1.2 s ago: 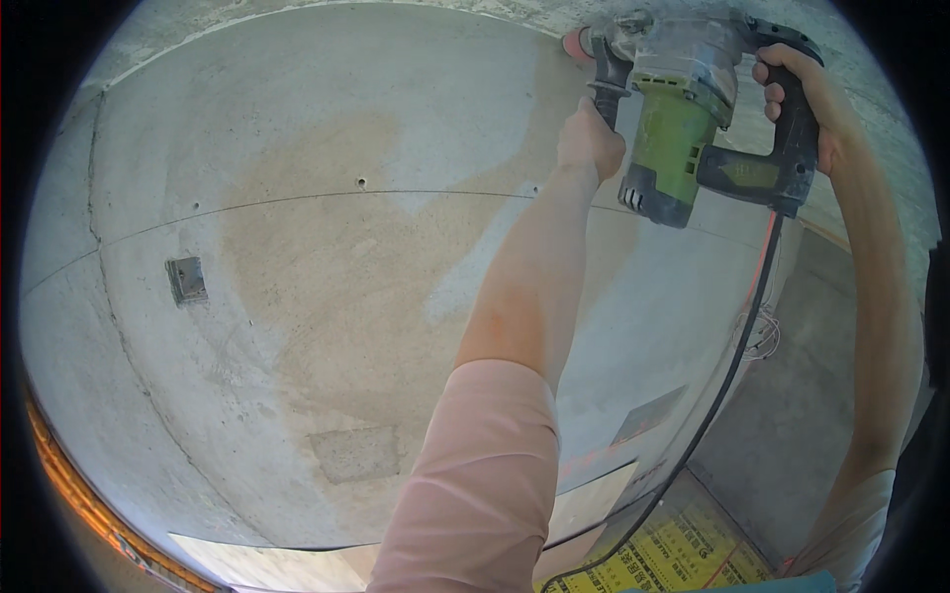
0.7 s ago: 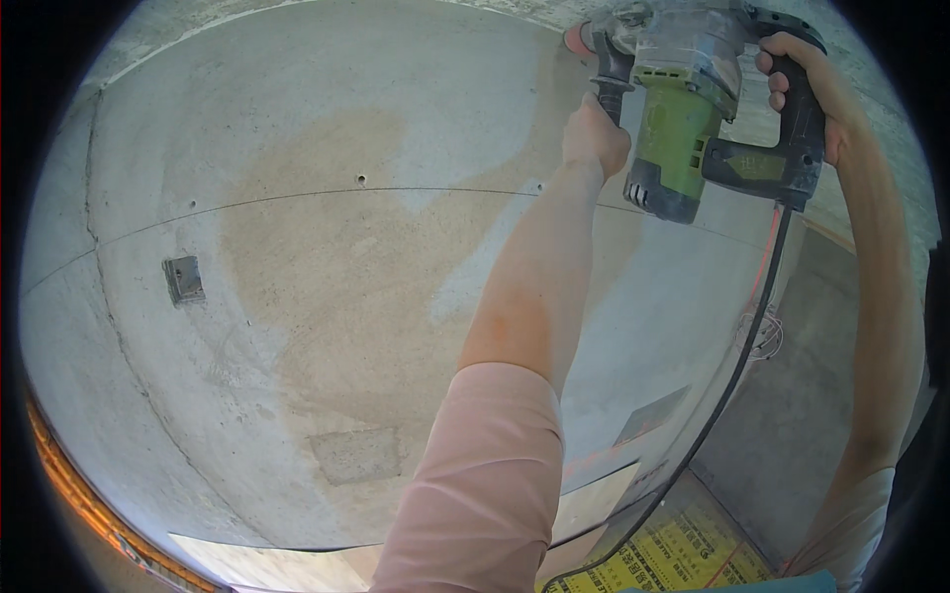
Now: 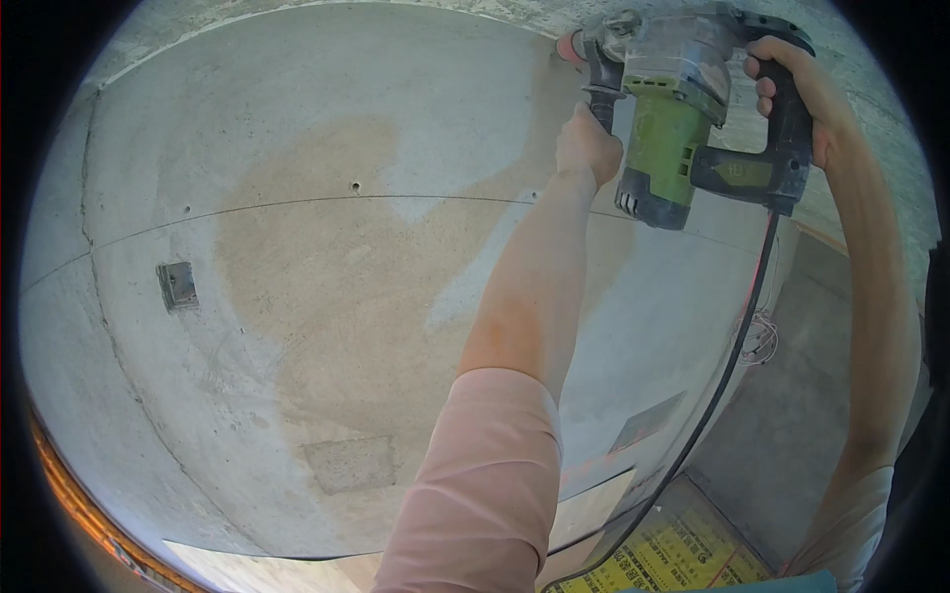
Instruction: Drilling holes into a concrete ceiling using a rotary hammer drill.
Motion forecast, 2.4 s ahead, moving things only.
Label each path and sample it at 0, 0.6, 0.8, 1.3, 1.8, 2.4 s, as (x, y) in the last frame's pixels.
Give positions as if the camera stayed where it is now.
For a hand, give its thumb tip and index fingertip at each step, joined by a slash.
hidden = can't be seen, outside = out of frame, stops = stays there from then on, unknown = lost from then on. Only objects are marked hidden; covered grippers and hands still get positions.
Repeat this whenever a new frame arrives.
green and black corded rotary hammer drill: (680, 98) (679, 98) (679, 98) (678, 108) (702, 107) (554, 7)
left hand: (605, 139)/(592, 124) (607, 138)/(594, 122) (605, 137)/(593, 123) (608, 157)/(585, 143) (608, 145)/(591, 143) (478, 87)/(456, 92)
right hand: (750, 46)/(755, 65) (749, 47)/(753, 65) (751, 47)/(754, 66) (749, 51)/(751, 68) (790, 37)/(790, 58) unknown

